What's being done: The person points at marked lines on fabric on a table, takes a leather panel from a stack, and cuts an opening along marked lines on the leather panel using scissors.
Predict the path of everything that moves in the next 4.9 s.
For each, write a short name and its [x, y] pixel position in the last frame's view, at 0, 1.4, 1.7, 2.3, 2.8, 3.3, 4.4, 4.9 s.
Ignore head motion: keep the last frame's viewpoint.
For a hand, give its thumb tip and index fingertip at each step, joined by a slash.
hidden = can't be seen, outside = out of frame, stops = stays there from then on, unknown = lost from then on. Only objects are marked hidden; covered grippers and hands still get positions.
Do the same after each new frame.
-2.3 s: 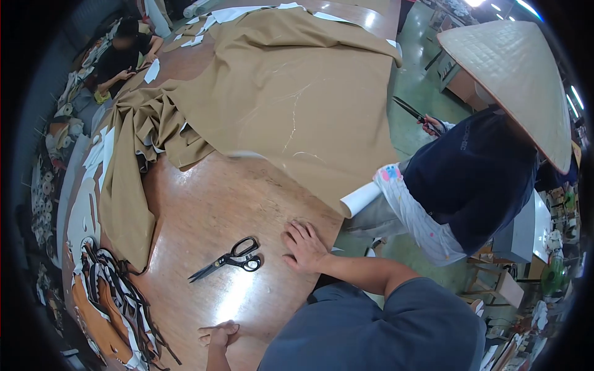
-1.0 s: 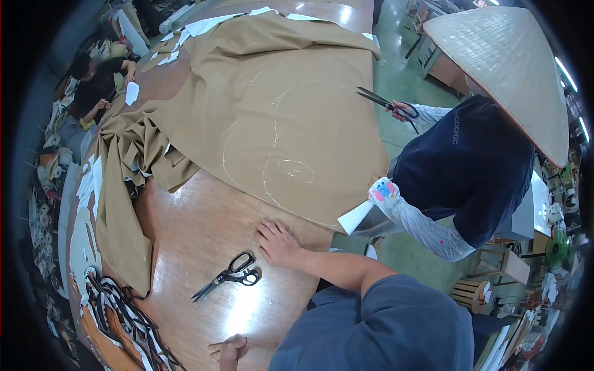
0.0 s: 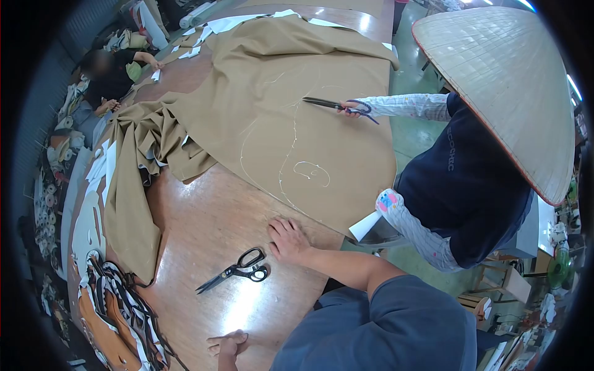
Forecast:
left hand: [245, 336]/[245, 332] [244, 335]/[241, 330] [244, 336]/[241, 331] [243, 335]/[237, 331] [244, 335]/[240, 330] [243, 333]/[231, 333] [245, 336]/[208, 342] [242, 334]/[209, 340]

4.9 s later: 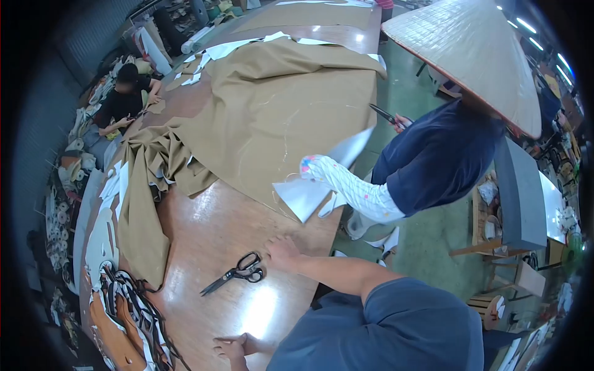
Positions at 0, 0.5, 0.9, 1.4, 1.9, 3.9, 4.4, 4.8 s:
left hand: [243, 336]/[212, 342] [246, 335]/[217, 345] [244, 332]/[219, 342] [243, 330]/[223, 339] [245, 326]/[229, 333] unknown
right hand: [266, 253]/[264, 240] [279, 136]/[282, 128] [291, 138]/[290, 127] [288, 138]/[288, 126] [288, 127]/[293, 115] unknown

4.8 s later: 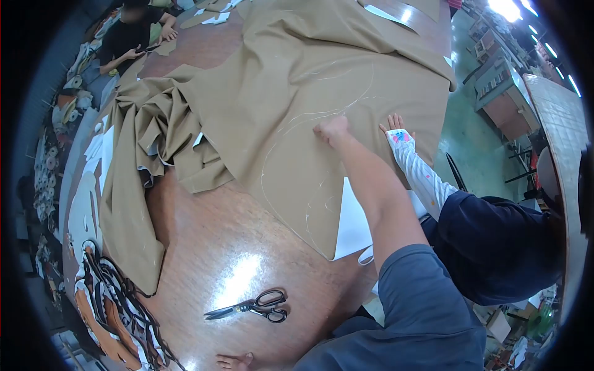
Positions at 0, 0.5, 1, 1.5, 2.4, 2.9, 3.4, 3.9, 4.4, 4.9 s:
left hand: [246, 351]/[241, 350] [248, 350]/[240, 348] [246, 346]/[224, 343] [236, 349]/[216, 346] outside outside outside outside [290, 367]/[287, 366] [283, 360]/[280, 359]
right hand: [315, 129]/[321, 132] [257, 234]/[256, 232] [304, 308]/[310, 306] stops

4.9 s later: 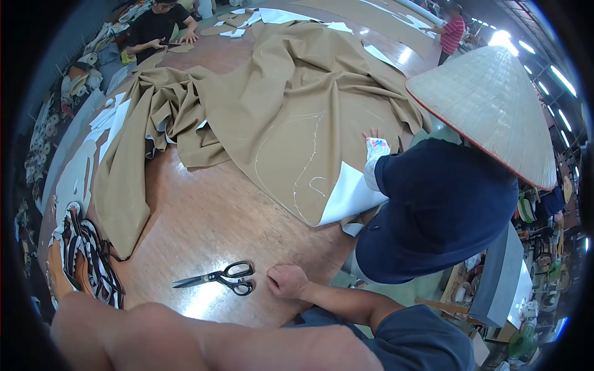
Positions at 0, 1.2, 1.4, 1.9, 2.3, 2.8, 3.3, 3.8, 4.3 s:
black-handled tailor's scissors: [214, 276] [214, 276] [214, 276] [214, 276] [214, 276] [214, 276] [212, 276] [228, 264] [241, 264]
left hand: [242, 323]/[240, 323] [230, 317]/[228, 316] [228, 317]/[226, 316] [226, 318]/[223, 316] [227, 323]/[225, 321] unknown
right hand: [269, 279]/[273, 277] [267, 279]/[271, 278] [267, 278]/[271, 278] [269, 278]/[271, 277] [269, 279]/[272, 278] [270, 279]/[273, 278] [237, 291]/[229, 277] [237, 295]/[238, 277] [242, 299]/[245, 278]

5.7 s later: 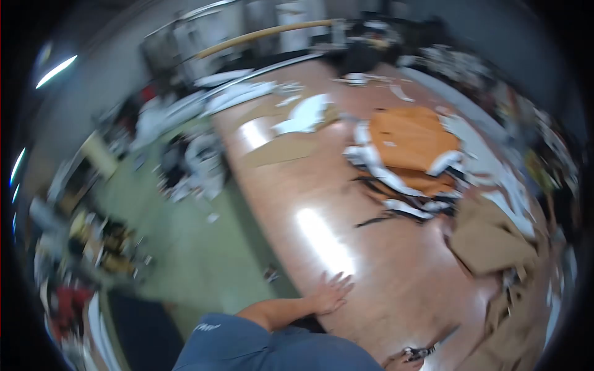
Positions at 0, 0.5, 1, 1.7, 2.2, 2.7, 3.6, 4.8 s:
black-handled tailor's scissors: [428, 351] hidden hidden [457, 321] [454, 318] stops
left hand: [344, 302]/[352, 284] [294, 335]/[288, 317] unknown
right hand: [407, 348]/[423, 350] [396, 328]/[411, 319] unknown

